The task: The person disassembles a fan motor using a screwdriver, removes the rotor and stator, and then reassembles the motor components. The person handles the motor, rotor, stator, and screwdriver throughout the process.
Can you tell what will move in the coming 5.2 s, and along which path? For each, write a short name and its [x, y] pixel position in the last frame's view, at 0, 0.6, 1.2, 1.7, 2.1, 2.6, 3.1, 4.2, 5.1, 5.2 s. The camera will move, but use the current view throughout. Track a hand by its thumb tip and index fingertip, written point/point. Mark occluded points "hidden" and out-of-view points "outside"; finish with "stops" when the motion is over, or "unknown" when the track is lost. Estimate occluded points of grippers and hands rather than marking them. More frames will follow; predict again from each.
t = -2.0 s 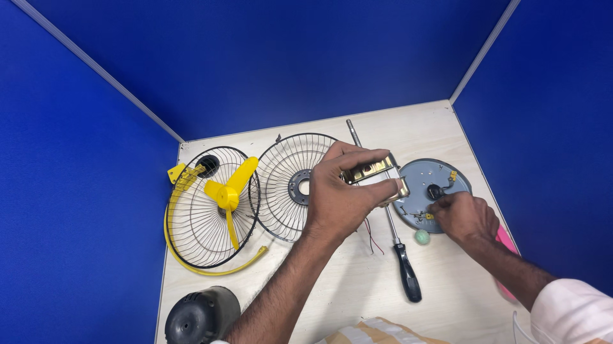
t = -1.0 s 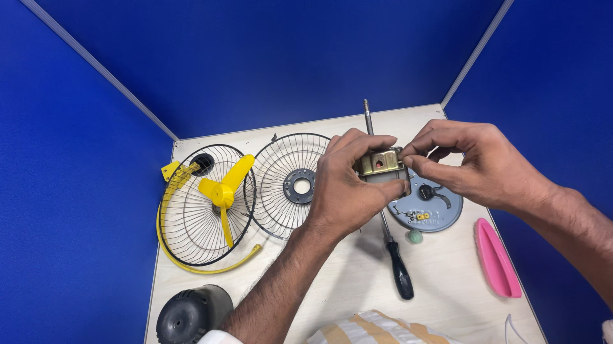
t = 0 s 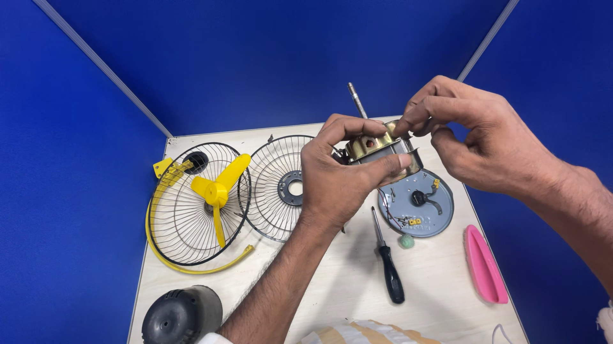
metal fan motor with shaft and wires: [382, 153] [376, 145] [369, 135] [371, 135] [351, 144] [357, 161] [343, 156] [338, 154] stops
black-handled screwdriver: [388, 262] [388, 262] [388, 262] [388, 262] [388, 262] [395, 246] [436, 188] [427, 217] stops
left hand: [407, 162]/[385, 136] [394, 149]/[385, 122] [387, 136]/[380, 113] [384, 160]/[379, 112] [369, 162]/[350, 123] [373, 181]/[355, 145] [360, 173]/[339, 139] stops
right hand: [449, 132]/[411, 131] [412, 162]/[407, 122] [409, 136]/[407, 108] [410, 135]/[401, 110] [420, 171]/[414, 162] [382, 261]/[403, 249] [434, 204]/[431, 187] [424, 225]/[416, 194] stops

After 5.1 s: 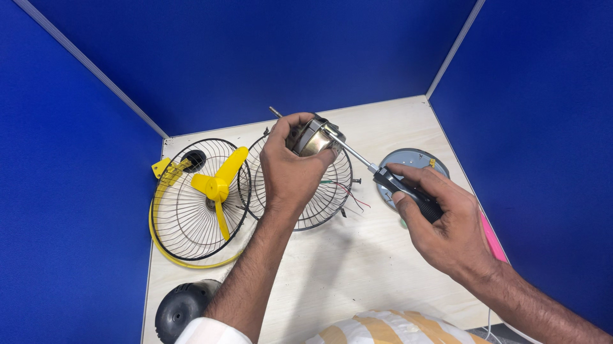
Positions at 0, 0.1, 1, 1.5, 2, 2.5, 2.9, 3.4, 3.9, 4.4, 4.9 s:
metal fan motor with shaft and wires: [315, 138] [315, 138] [315, 137] [318, 137] [318, 140] [319, 140] [318, 140] [318, 141] [324, 145] [344, 152] [347, 156]
black-handled screwdriver: [393, 183] [393, 183] [389, 188] [393, 183] [386, 191] [387, 193] [386, 193] [385, 193] [388, 197] [403, 210] [408, 215]
left hand: [335, 149]/[313, 121] [335, 150]/[314, 122] [331, 150]/[314, 120] [332, 153]/[317, 121] [329, 156]/[316, 123] [331, 156]/[317, 124] [331, 156]/[318, 124] [331, 158]/[318, 125] [335, 160]/[323, 127] [352, 169]/[344, 133] [354, 175]/[348, 138]
right hand: [401, 199]/[394, 170] [401, 199]/[393, 170] [401, 187]/[387, 195] [388, 200]/[393, 174] [389, 194]/[390, 182] [393, 195]/[389, 188] [393, 196]/[385, 192] [385, 203]/[389, 198] [387, 208]/[394, 201] [407, 216]/[398, 226] [413, 217]/[403, 223]

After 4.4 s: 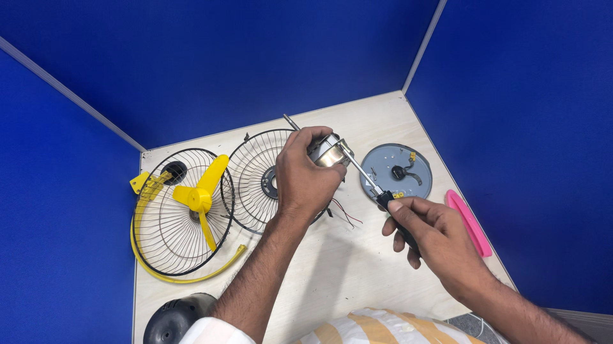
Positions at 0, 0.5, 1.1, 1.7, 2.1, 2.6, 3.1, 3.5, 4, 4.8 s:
metal fan motor with shaft and wires: [329, 152] [332, 155] [329, 157] [333, 180] [332, 190] [331, 197] [328, 193] stops
black-handled screwdriver: [389, 204] [394, 208] [392, 204] [402, 204] [402, 195] [402, 191] [399, 188] [396, 191] [395, 193] [397, 200]
left hand: [338, 167]/[327, 133] [340, 173]/[332, 138] [344, 175]/[317, 133] [341, 192]/[319, 152] [341, 198]/[320, 165] [342, 203]/[316, 175] [337, 202]/[313, 172] stops
right hand: [393, 210]/[385, 220] [399, 210]/[390, 217] [389, 216]/[394, 207] [408, 217]/[414, 203] [414, 218]/[415, 188] [409, 201]/[418, 183] [416, 193]/[421, 183] [408, 204]/[416, 184] [418, 200]/[422, 188] [418, 226]/[422, 193]

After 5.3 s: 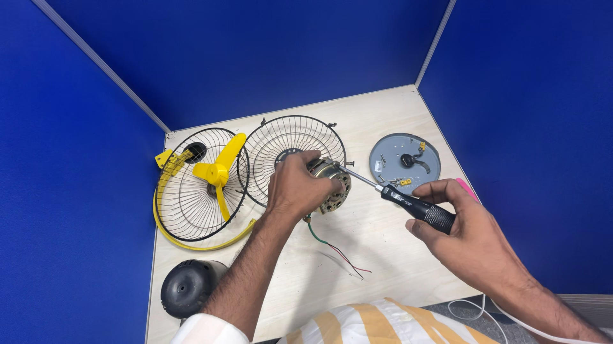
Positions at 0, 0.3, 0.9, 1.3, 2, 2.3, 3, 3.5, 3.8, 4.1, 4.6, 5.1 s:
left hand: [334, 192]/[314, 159] [335, 196]/[314, 160] [331, 193]/[318, 163] [331, 194]/[310, 155] [332, 194]/[302, 152] [330, 194]/[301, 151] [328, 193]/[313, 163] stops
right hand: [411, 225]/[420, 201] [413, 213]/[421, 194] [402, 223]/[413, 199] [406, 210]/[412, 200] [405, 212]/[415, 192] [400, 215]/[413, 190] [406, 204]/[410, 196] [402, 218]/[413, 193] [409, 205]/[412, 194] [402, 216]/[414, 194] [414, 209]/[416, 200] [407, 209]/[408, 213]

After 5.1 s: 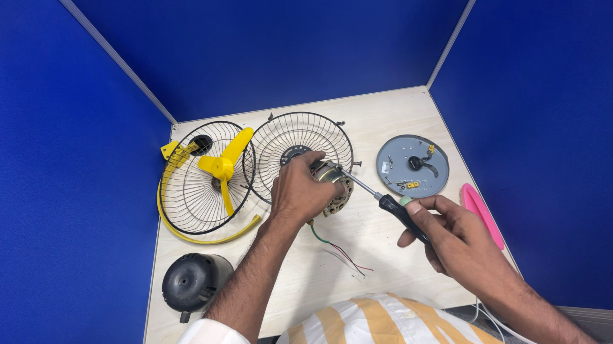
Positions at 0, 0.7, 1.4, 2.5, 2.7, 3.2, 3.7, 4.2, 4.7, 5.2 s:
metal fan motor with shaft and wires: [329, 185] [329, 186] [333, 193] [338, 196] stops
black-handled screwdriver: [395, 208] [398, 204] [401, 207] [409, 210] [408, 212] [407, 214] stops
left hand: [340, 196]/[319, 159] [339, 195]/[318, 159] [342, 204]/[323, 164] [345, 206]/[334, 171] stops
right hand: [414, 213]/[413, 217] [415, 217]/[418, 211] [402, 213]/[414, 204] [416, 219]/[424, 212] [415, 211]/[420, 208] [410, 226]/[423, 203] [422, 209]/[420, 207] [421, 209]/[418, 209] [407, 229]/[417, 211] [409, 218]/[411, 216]

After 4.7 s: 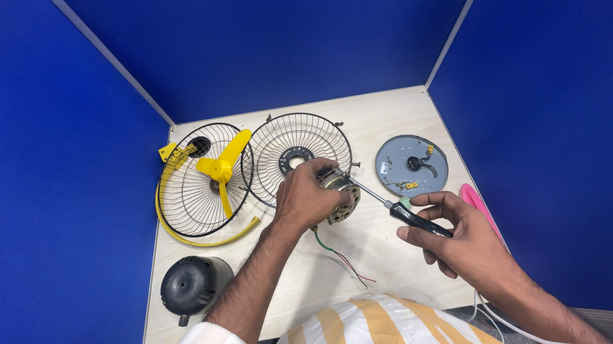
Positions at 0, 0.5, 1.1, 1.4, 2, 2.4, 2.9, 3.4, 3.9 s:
metal fan motor with shaft and wires: [336, 194] [337, 194] [344, 194] [352, 193] [361, 198] [386, 197] [393, 196] [386, 200] [387, 201]
black-handled screwdriver: [405, 216] [405, 216] [450, 223] [452, 232] [437, 226] [436, 220] [432, 215] [421, 185] [426, 183]
left hand: [347, 204]/[333, 169] [347, 203]/[333, 168] [355, 200]/[335, 171] [363, 199]/[345, 171] [373, 199]/[354, 175] [398, 200]/[378, 166] [399, 218]/[386, 172] [376, 218]/[381, 172] [375, 227]/[388, 170]
right hand: [407, 228]/[416, 210] [409, 217]/[410, 215] [467, 224]/[450, 225] [465, 231]/[450, 234] [437, 230]/[435, 228] [422, 194]/[408, 211] [410, 215]/[402, 208] [402, 193]/[416, 203] [407, 189]/[416, 198]

